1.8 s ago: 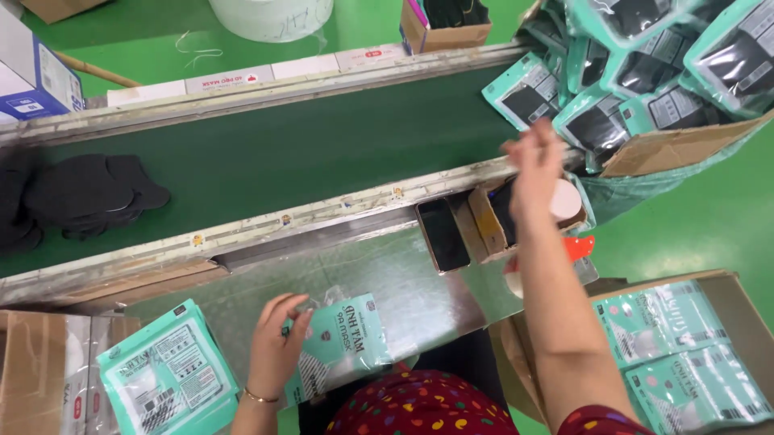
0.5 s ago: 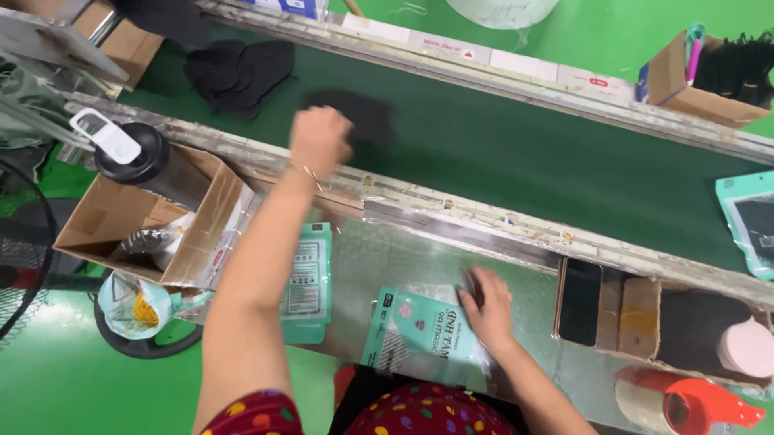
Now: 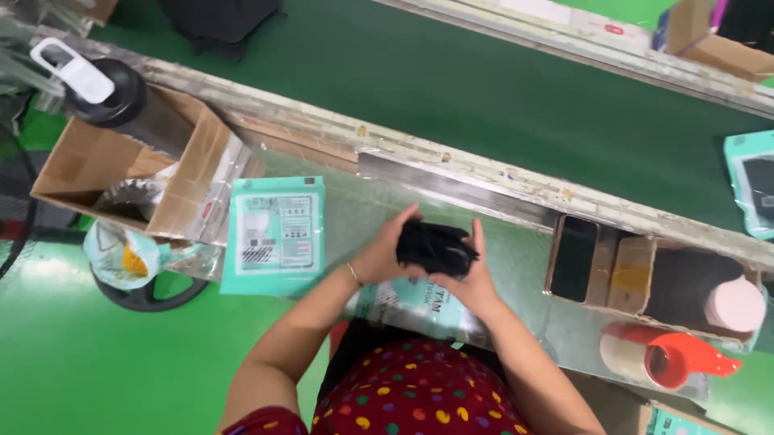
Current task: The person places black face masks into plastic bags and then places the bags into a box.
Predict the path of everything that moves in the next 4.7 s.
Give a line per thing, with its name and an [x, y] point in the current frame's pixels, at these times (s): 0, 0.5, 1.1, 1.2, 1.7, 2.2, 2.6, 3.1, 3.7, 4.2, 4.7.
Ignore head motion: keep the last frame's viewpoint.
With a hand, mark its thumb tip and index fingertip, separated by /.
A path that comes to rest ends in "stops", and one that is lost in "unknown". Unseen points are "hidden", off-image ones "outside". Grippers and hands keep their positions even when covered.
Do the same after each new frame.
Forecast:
stack of black face masks: [435, 248] [448, 280] [460, 264] [449, 262] [456, 260] [412, 272] [424, 300] [442, 302] hidden hidden hidden
teal plastic mask bag: [276, 236] [276, 236] [326, 228] [361, 243] [414, 290] [409, 273] [427, 302] [442, 305] hidden hidden hidden
stack of black face masks: [218, 19] [218, 19] [218, 19] [218, 19] [218, 19] [218, 19] [218, 19] [218, 19] [218, 19] [218, 19] [325, 61]
left hand: [428, 284]/[420, 215] [360, 239]/[371, 227] [348, 216]/[348, 210] [387, 245]/[392, 239] [417, 249]/[413, 235] [423, 241]/[417, 242] [440, 275]/[438, 270] [430, 265]/[430, 258] [409, 266]/[413, 251] [350, 119]/[324, 72] [320, 93]/[342, 70]
right hand: [433, 279]/[478, 225] [452, 283]/[447, 256] [446, 284]/[445, 260] [442, 280]/[442, 260] [453, 274]/[446, 264] [436, 296]/[433, 286] [445, 278]/[448, 271] [452, 281]/[464, 281] [689, 252]/[668, 251] [435, 277]/[437, 264] [442, 273]/[443, 259]

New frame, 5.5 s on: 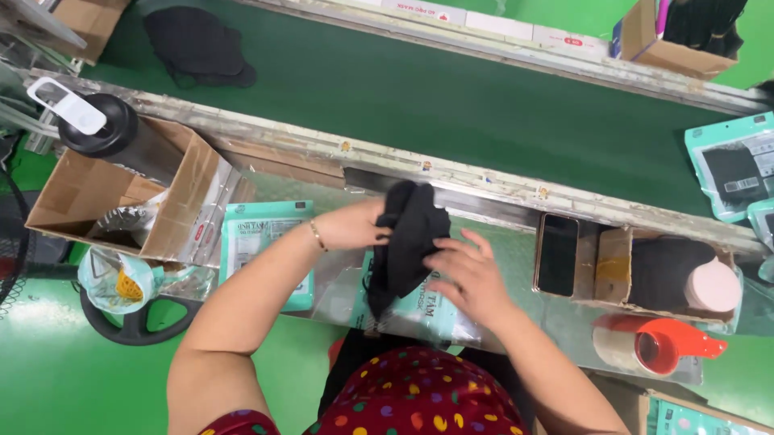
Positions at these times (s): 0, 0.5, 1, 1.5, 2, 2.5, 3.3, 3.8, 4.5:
stack of black face masks: [409, 242] [439, 250] [482, 243] [459, 290] [446, 253] [453, 261] [456, 241] [438, 251] [396, 299]
teal plastic mask bag: [264, 242] [264, 242] [264, 242] [264, 242] [264, 242] [264, 242] [367, 233] [394, 290] [402, 297]
left hand: [393, 237]/[414, 216] [412, 281]/[420, 209] [408, 239]/[414, 205] [437, 239]/[435, 235] [424, 279]/[422, 218] [329, 227]/[335, 213] [390, 268]/[401, 263] [398, 238]/[394, 234] [421, 263]/[413, 258]
right hand: [430, 283]/[432, 258] [441, 280]/[459, 234] [474, 265]/[477, 255] [461, 289]/[465, 277] [435, 298]/[453, 251] [457, 260]/[453, 239] [434, 267]/[437, 254] [425, 276]/[423, 248] [437, 280]/[435, 258]

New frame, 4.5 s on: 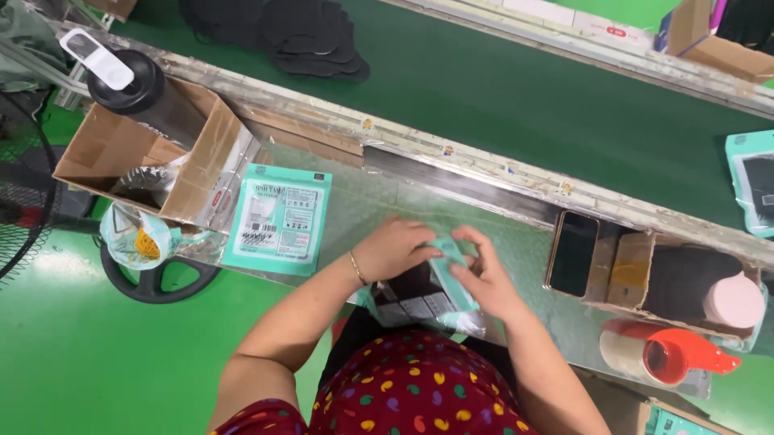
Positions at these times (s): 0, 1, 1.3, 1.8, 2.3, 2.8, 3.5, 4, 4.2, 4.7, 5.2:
stack of black face masks: [409, 288] [438, 269] [442, 286] outside hidden hidden hidden hidden hidden hidden hidden
teal plastic mask bag: [417, 284] [456, 279] [465, 297] outside hidden hidden hidden hidden hidden hidden hidden
stack of black face masks: [308, 39] [308, 39] [308, 39] [308, 39] [308, 39] [306, 39] [478, 207] [479, 221] [481, 225] [541, 208] [539, 208]
left hand: [437, 254]/[429, 248] [432, 243]/[433, 236] [442, 263]/[451, 257] [412, 256]/[418, 237] [356, 166]/[351, 140] [327, 77]/[310, 45] [450, 183]/[467, 170] [455, 219]/[462, 174] [463, 223]/[472, 177] [437, 186]/[481, 170] [443, 183]/[484, 168]
right hand: [451, 273]/[452, 250] [470, 269]/[480, 268] [466, 275]/[470, 269] outside [458, 283]/[459, 269] [453, 291]/[453, 279] [484, 220]/[504, 188] [493, 232]/[492, 212] [493, 235]/[491, 214] [534, 230]/[556, 207] [524, 235]/[548, 212]

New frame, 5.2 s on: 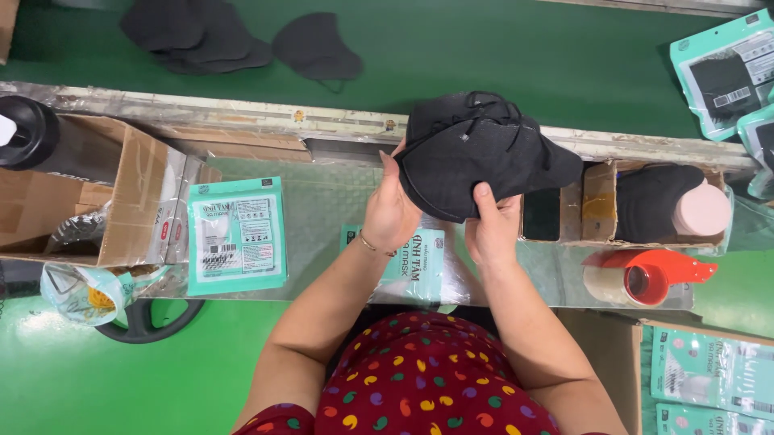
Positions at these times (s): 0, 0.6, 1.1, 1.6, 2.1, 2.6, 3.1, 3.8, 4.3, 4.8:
stack of black face masks: [481, 155] [448, 205] [459, 212] [459, 218] [462, 219] [457, 222] [458, 222] [456, 220] [475, 182] [455, 195]
single black face mask: [317, 48] [347, 46] [352, 52] [408, 80] [438, 79] [445, 92] [445, 94] [450, 117] hidden hidden
left hand: [381, 152]/[421, 126] [360, 79]/[352, 58] [358, 71]/[344, 64] [366, 74]/[377, 74] [408, 135]/[423, 132] [407, 139]/[425, 139] [407, 138]/[425, 139] [406, 135]/[418, 128] [420, 143]/[432, 128] [431, 223]/[421, 138]
right hand: [477, 185]/[497, 157] [450, 232]/[455, 221] [461, 235]/[458, 230] [462, 238]/[460, 227] [462, 241]/[460, 232] [458, 244]/[456, 236] [459, 244]/[456, 238] [464, 242]/[463, 231] [489, 200]/[485, 185] [450, 224]/[496, 171]

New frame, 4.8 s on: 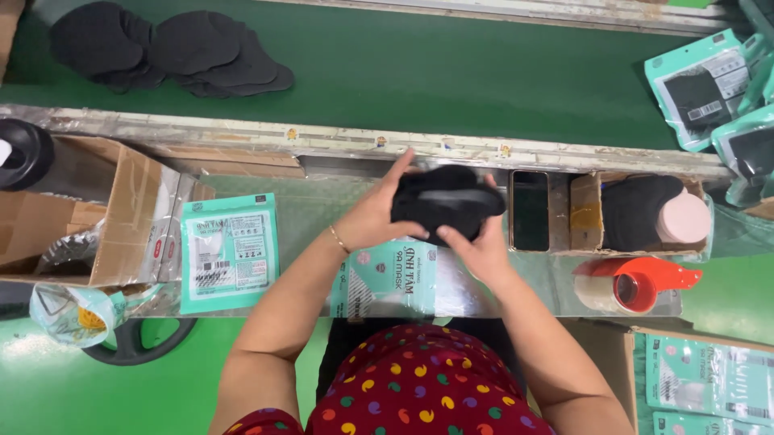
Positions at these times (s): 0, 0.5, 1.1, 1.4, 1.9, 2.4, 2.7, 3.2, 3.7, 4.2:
stack of black face masks: [445, 203] [421, 253] [421, 234] [418, 209] [408, 229] [397, 259] [404, 269] hidden hidden hidden
teal plastic mask bag: [229, 253] [229, 253] [205, 247] [321, 217] [378, 273] [425, 251] [438, 269] hidden hidden hidden
stack of black face masks: [218, 54] [218, 54] [218, 54] [218, 54] [218, 54] [218, 54] [218, 54] [316, 74] [418, 230] [382, 250]
left hand: [422, 231]/[411, 149] [401, 251]/[407, 214] [242, 203]/[228, 201] [349, 236]/[355, 225] [371, 218]/[365, 210] [401, 226]/[396, 220] [413, 239]/[412, 232] [347, 114]/[321, 56] [406, 254]/[400, 201] [378, 256]/[380, 213]
right hand: [441, 232]/[483, 179] [420, 254]/[421, 223] [434, 253]/[437, 227] [423, 240]/[428, 219] [417, 249]/[410, 235] [423, 255]/[427, 239] [419, 244]/[423, 243] [773, 178]/[763, 163] [431, 243]/[450, 195] [404, 272]/[403, 230]

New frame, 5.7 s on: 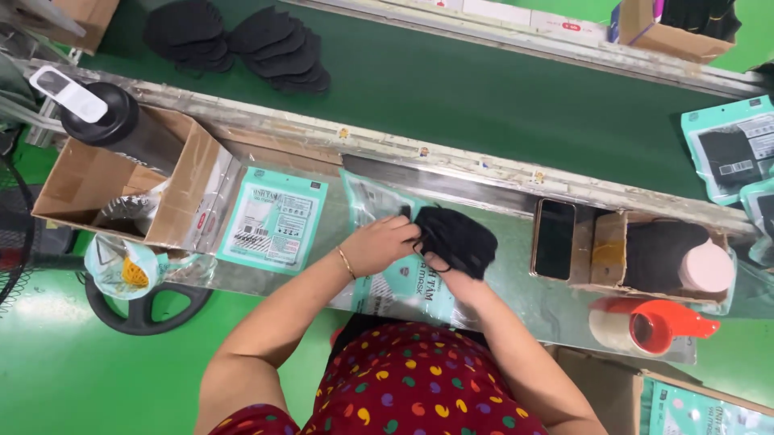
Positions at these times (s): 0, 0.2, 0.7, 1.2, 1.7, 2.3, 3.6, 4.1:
stack of black face masks: [457, 239] [451, 237] [406, 257] [414, 268] outside hidden hidden hidden
teal plastic mask bag: [377, 211] [399, 254] [406, 253] [420, 271] outside hidden hidden hidden
stack of black face masks: [281, 51] [281, 51] [281, 51] [281, 51] [281, 51] [373, 76] [462, 243] [482, 240]
teal plastic mask bag: [273, 220] [273, 220] [273, 220] [273, 220] [273, 220] [273, 220] [265, 219] [393, 228]
left hand: [407, 256]/[414, 252] [413, 231]/[413, 217] [435, 226]/[429, 227] [439, 234]/[429, 231] [389, 196]/[387, 169] [389, 114]/[368, 58] [302, 193]/[290, 190] [414, 268]/[428, 259]
right hand: [428, 256]/[429, 236] [426, 262]/[429, 234] [429, 270]/[424, 261] [437, 241]/[440, 240] outside [482, 263]/[474, 254] [462, 264]/[450, 247] [458, 250]/[468, 240]

